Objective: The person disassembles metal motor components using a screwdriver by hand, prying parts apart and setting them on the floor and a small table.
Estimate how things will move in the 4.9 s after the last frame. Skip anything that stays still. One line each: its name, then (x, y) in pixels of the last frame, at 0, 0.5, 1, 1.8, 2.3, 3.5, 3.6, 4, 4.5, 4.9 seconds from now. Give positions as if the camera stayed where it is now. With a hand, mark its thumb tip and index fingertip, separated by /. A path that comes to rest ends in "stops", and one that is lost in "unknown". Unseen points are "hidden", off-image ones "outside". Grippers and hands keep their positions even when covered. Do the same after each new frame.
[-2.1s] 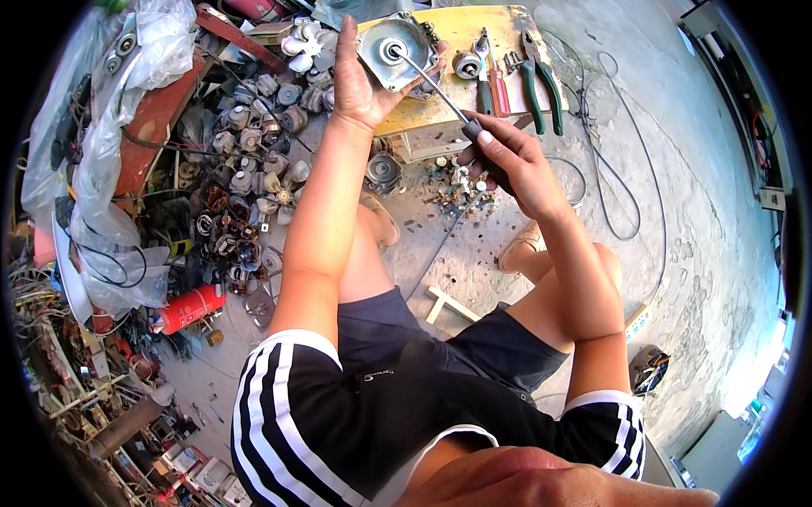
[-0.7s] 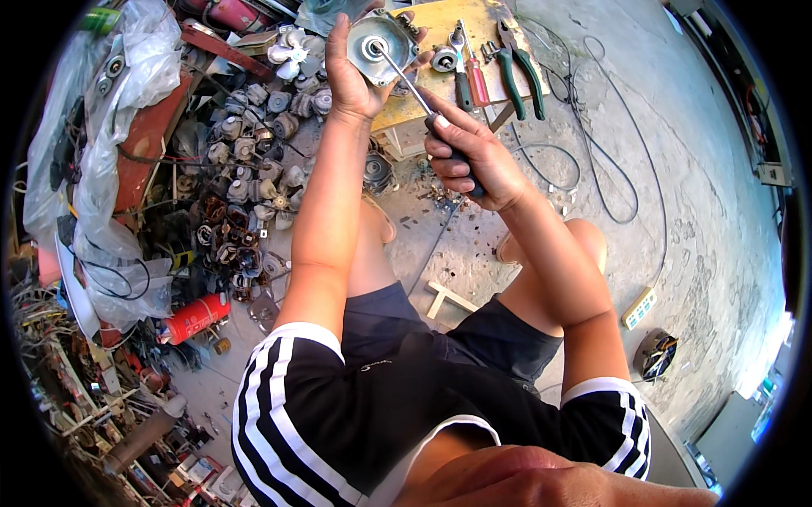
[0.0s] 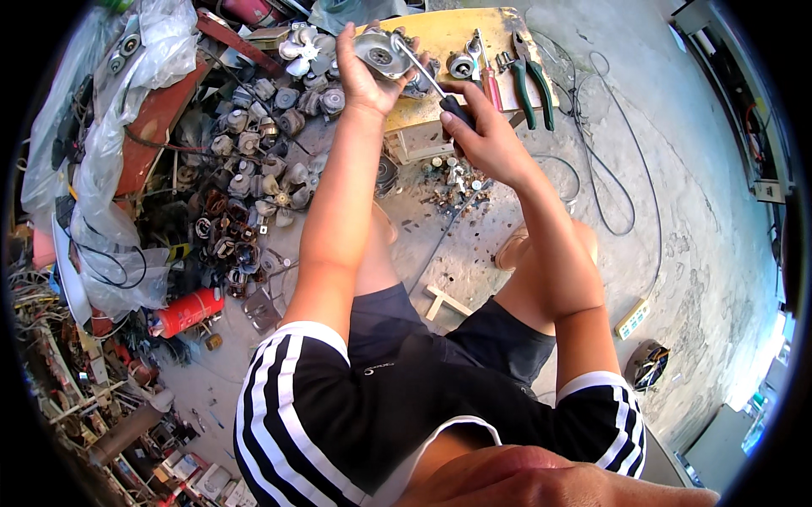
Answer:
black-handled screwdriver: (449, 104) (491, 94) (531, 112) (504, 115) (510, 102) (503, 117) (505, 119) (509, 123) (521, 132) (533, 125)
square metal motor end cap: (382, 55) (427, 72) (426, 62) (418, 58) (408, 49) (420, 46) (426, 49) (439, 57) (447, 67) (444, 74)
small metal ring: (397, 43) hidden hidden hidden (442, 52) hidden hidden hidden hidden hidden
slotted round metal retaining washer: hidden (425, 70) (424, 63) (416, 56) (402, 49) (417, 46) (424, 48) (437, 57) (445, 67) (444, 74)
left hand: (346, 27)/(381, 26) (413, 24)/(455, 47) (408, 16)/(455, 42) (401, 14)/(443, 27) (390, 10)/(419, 19) (381, 10)/(431, 16) (390, 12)/(439, 18) (398, 24)/(451, 27) (402, 26)/(471, 37) (402, 30)/(473, 44)
right hand: (444, 114)/(441, 91) (494, 103)/(495, 82) (541, 122)/(533, 103) (520, 119)/(504, 107) (519, 107)/(509, 96) (519, 119)/(502, 104) (522, 120)/(504, 107) (524, 123)/(507, 112) (533, 135)/(517, 118) (558, 142)/(549, 108)

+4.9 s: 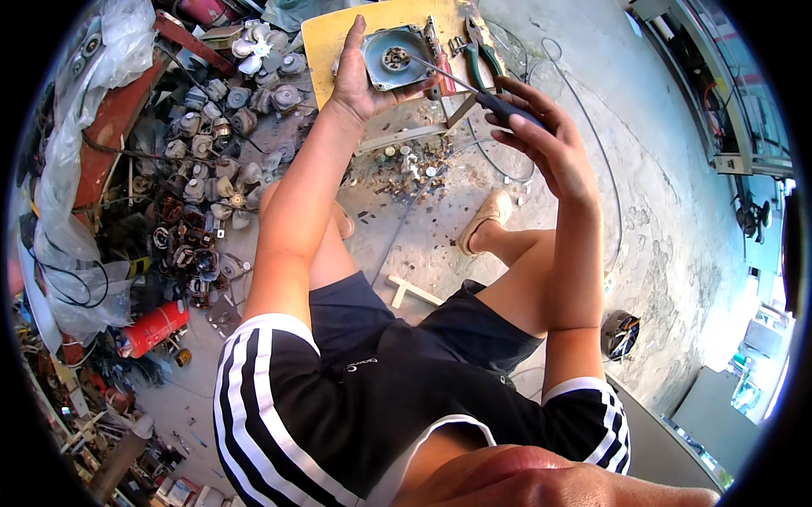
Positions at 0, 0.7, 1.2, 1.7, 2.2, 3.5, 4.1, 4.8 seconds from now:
black-handled screwdriver: (486, 100) (522, 44) (512, 50) (522, 58) (513, 61) (522, 58) (499, 67) (503, 66)
square metal motor end cap: (396, 58) (411, 59) (411, 58) (419, 64) (417, 62) (417, 67) (414, 72) (408, 62)
slotted round metal retaining washer: (396, 58) (411, 60) (410, 58) (418, 65) (414, 62) (416, 66) (412, 72) (406, 62)
left hand: (356, 16)/(425, 28) (355, 16)/(440, 35) (353, 24)/(432, 32) (372, 24)/(442, 39) (366, 26)/(439, 38) (375, 21)/(443, 36) (382, 26)/(432, 42) (363, 30)/(422, 35)
right hand: (512, 114)/(502, 84) (546, 36)/(542, 30) (523, 45)/(518, 41) (530, 48)/(521, 51) (520, 49)/(514, 51) (528, 49)/(520, 49) (494, 64)/(497, 55) (502, 52)/(512, 59)

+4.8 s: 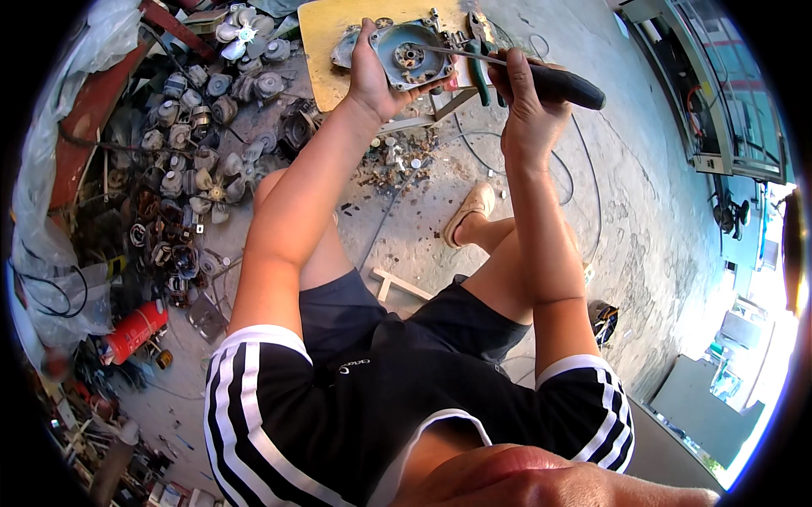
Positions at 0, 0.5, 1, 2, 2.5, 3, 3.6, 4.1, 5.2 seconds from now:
black-handled screwdriver: (515, 68) (513, 69) (499, 71) (544, 90) (452, 78) (494, 53) (529, 59) (584, 66) (473, 106)
square metal motor end cap: (411, 55) (403, 51) (401, 48) (396, 49) (428, 88) (410, 83) (400, 78) (399, 61) (394, 58)
slotted round metal retaining washer: (409, 55) (400, 51) (399, 49) (389, 31) (384, 23) stops
left hand: (369, 19)/(427, 28) (361, 17)/(424, 22) (358, 15)/(414, 18) (346, 16)/(406, 21) (394, 34)/(450, 49) (370, 41)/(428, 53) (363, 42)/(415, 50) (355, 23)/(418, 34) (355, 14)/(416, 26)
right hand: (517, 54)/(523, 62) (515, 57)/(513, 62) (502, 66)/(516, 65) (544, 73)/(548, 58) (431, 89)/(446, 81) (468, 49)/(477, 50) (507, 47)/(513, 58) (613, 65)/(572, 49) (466, 105)/(460, 95)

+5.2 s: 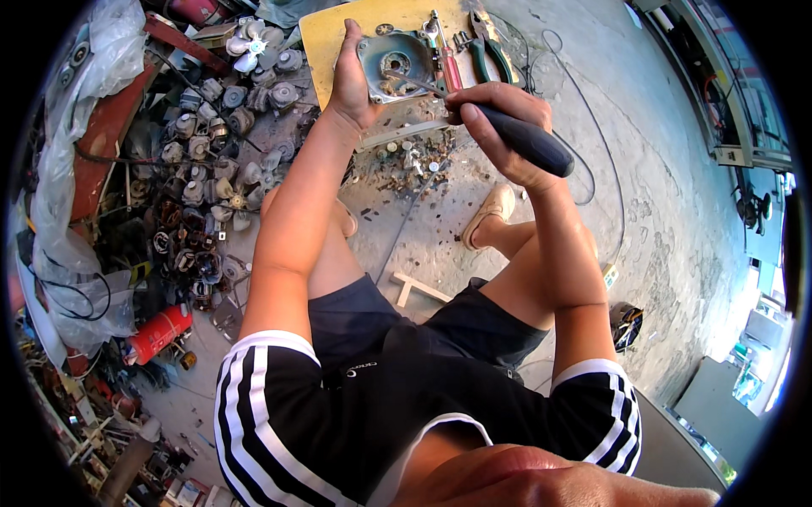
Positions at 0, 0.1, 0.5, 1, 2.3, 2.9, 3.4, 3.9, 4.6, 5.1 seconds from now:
black-handled screwdriver: (472, 109) (478, 106) (464, 119) (468, 106) (479, 100) (459, 101) (475, 89) (467, 99) (451, 106) (456, 114)
left hand: (351, 24)/(415, 30) (351, 23)/(414, 30) (354, 17)/(422, 34) (355, 16)/(418, 31) (343, 26)/(400, 27) (333, 31)/(381, 20) (322, 31)/(371, 16) (328, 29)/(388, 21) stops
right hand: (464, 109)/(459, 99) (468, 108)/(463, 98) (460, 125)/(454, 112) (460, 110)/(458, 96) (473, 90)/(461, 90) (457, 94)/(454, 93) (472, 84)/(461, 80) (460, 92)/(452, 87) (444, 110)/(443, 92) (448, 118)/(446, 105)

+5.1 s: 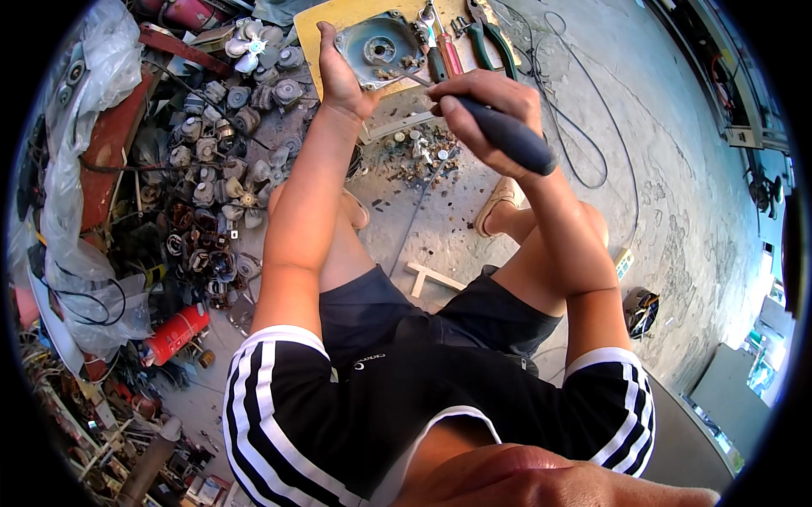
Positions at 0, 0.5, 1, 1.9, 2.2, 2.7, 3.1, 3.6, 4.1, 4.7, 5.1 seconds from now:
black-handled screwdriver: (454, 99) (467, 83) (469, 81) (601, 53) (588, 48) (587, 48) (575, 57) (572, 102) (550, 153) (501, 176) (458, 178)
square metal motor end cap: (381, 49) (388, 47) (390, 47) (310, 40) (310, 16) stops
square metal motor end cap: hidden hidden hidden (360, 50) (360, 50) (359, 49) (359, 76) (436, 178) (429, 190) (460, 184) (450, 201)
left hand: (320, 22)/(386, 10) (324, 16)/(395, 16) (323, 19)/(389, 18) (255, 24)/(312, 15) outside/(292, 10) (333, 49)/(313, 49) (326, 70)/(324, 70) (374, 145)/(430, 125) (429, 209)/(433, 161) (442, 164)/(458, 155) (435, 182)/(434, 159)
right hand: (446, 103)/(444, 90) (462, 79)/(453, 77) (465, 72)/(455, 73) (611, 43)/(588, 35) (588, 31)/(565, 23) (588, 33)/(566, 27) (571, 46)/(560, 37) (566, 100)/(554, 79) (551, 143)/(556, 130) (468, 178)/(478, 172) (447, 190)/(458, 176)

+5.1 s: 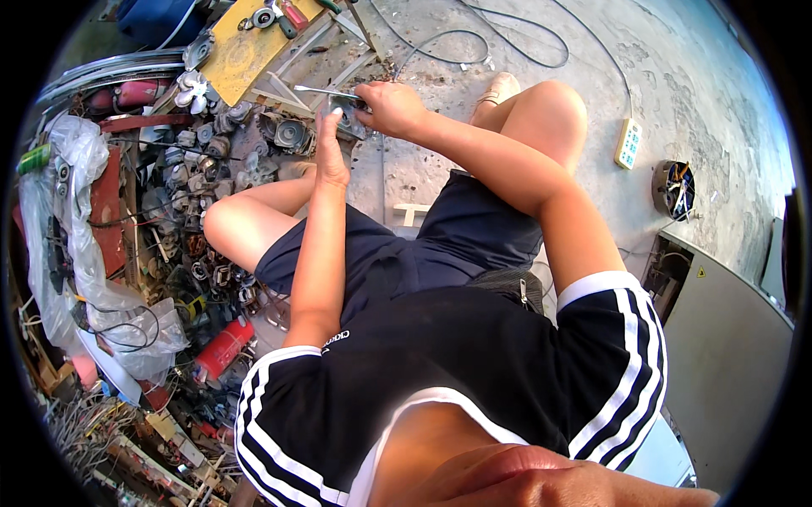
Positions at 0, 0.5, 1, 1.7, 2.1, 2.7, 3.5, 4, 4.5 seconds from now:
black-handled screwdriver: (363, 100) (384, 86) (450, 106) (454, 93) outside outside (345, 0) outside (367, 40)
square metal motor end cap: (346, 118) (335, 107) (349, 84) (348, 123) (350, 113) (342, 76) (283, 16) (292, 18) (312, 58)
left hand: (335, 111)/(337, 95) (316, 96)/(330, 90) (364, 98)/(358, 81) (354, 139)/(357, 113) (352, 135)/(354, 97) (348, 90)/(349, 56) (257, 13)/outside (268, 10)/outside (294, 69)/(318, 39)
right hand: (357, 114)/(364, 99) (353, 100)/(366, 95) (440, 103)/(442, 104) (442, 90)/(451, 91) outside outside (315, 15)/(324, 1) (332, 6)/(339, 6) (340, 62)/(341, 54)

